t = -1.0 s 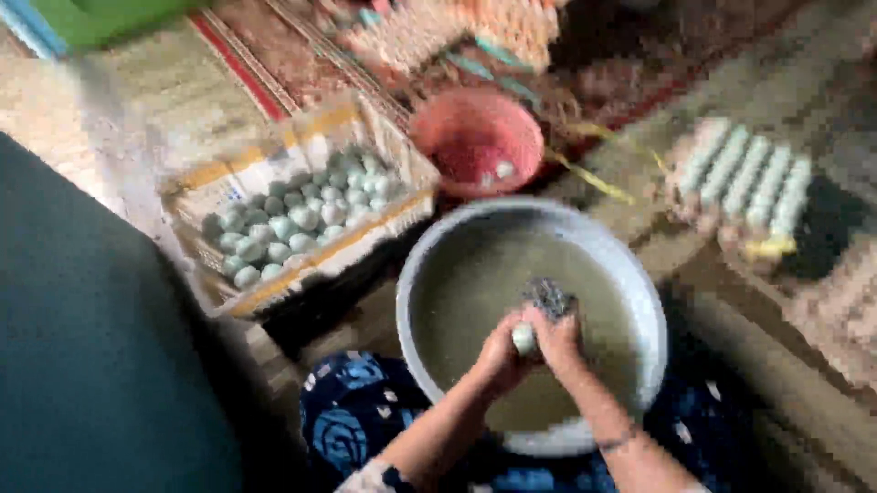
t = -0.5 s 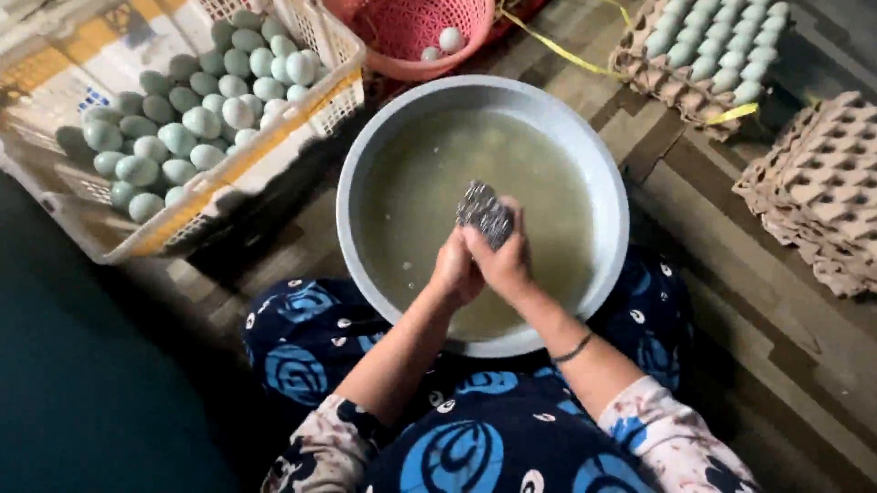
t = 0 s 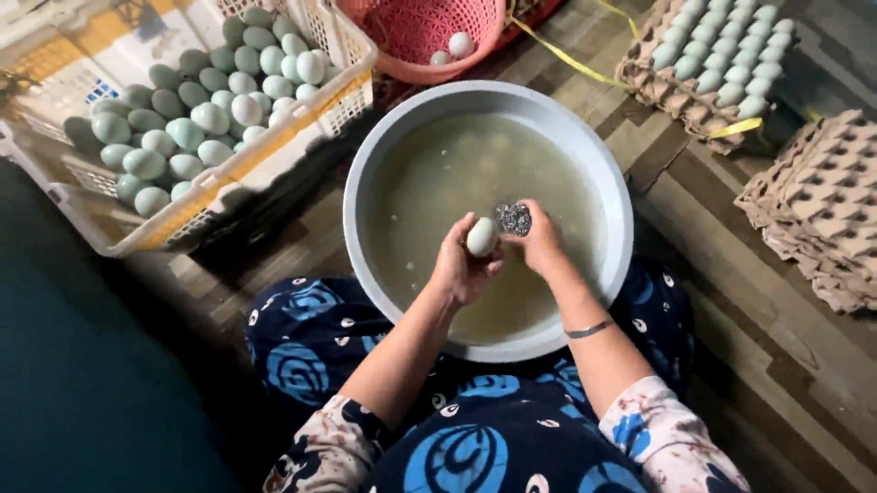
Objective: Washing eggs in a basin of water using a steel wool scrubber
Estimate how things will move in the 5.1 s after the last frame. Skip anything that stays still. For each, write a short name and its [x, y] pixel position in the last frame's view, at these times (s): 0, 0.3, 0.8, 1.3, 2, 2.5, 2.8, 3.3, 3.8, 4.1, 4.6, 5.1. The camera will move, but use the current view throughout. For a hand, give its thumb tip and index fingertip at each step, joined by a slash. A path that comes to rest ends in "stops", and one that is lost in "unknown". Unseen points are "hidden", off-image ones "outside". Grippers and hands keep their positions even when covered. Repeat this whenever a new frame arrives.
steel wool scrubber: [513, 219] [486, 236] [509, 197] [492, 216] [515, 223] [494, 218] [496, 221] [507, 199] [503, 207] [508, 199] [503, 215] [506, 203]
left hand: [472, 215]/[487, 229] [467, 218]/[488, 224] [482, 218]/[497, 229] [482, 223]/[494, 231] [476, 215]/[495, 211] [471, 212]/[484, 217] [472, 221]/[490, 230] stops
right hand: [498, 238]/[519, 203] [477, 244]/[510, 211] [490, 208]/[517, 196] [481, 225]/[505, 202] [507, 247]/[520, 208] [479, 228]/[505, 206] [484, 229]/[514, 208] [490, 213]/[514, 196] [486, 228]/[514, 200] [489, 215]/[510, 199] [485, 224]/[506, 205] [494, 217]/[514, 203]

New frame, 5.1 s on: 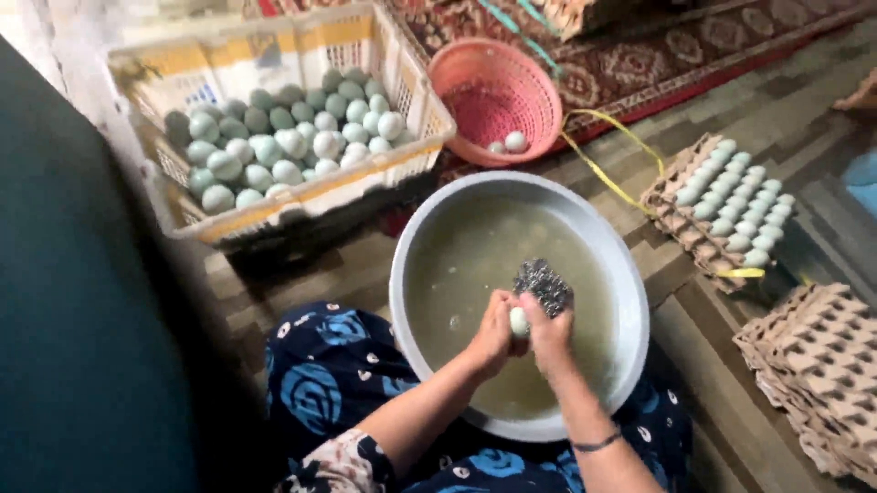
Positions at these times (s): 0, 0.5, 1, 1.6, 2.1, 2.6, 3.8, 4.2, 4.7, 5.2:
steel wool scrubber: [543, 286] [543, 293] [523, 307] [557, 288] [536, 305] [557, 289] [547, 288] [542, 289] [517, 302] [541, 286]
pale green egg: [519, 322] [512, 327] [515, 327] [518, 327] [510, 313] [503, 301] [514, 325] stops
left hand: [504, 298]/[519, 306] [502, 298]/[516, 315] [498, 298]/[516, 300] [511, 301]/[513, 307] [508, 335]/[499, 311] [500, 287]/[506, 294] [508, 301]/[518, 306] [510, 298]/[522, 308] [499, 290]/[523, 305] [490, 287]/[518, 306]
right hand: [529, 296]/[549, 288] [523, 291]/[532, 289] [513, 312]/[543, 293] [538, 293]/[564, 284] [530, 319]/[547, 293] [539, 294]/[564, 287] [525, 301]/[554, 287] [523, 303]/[554, 287] [504, 317]/[540, 288] [522, 302]/[555, 284]

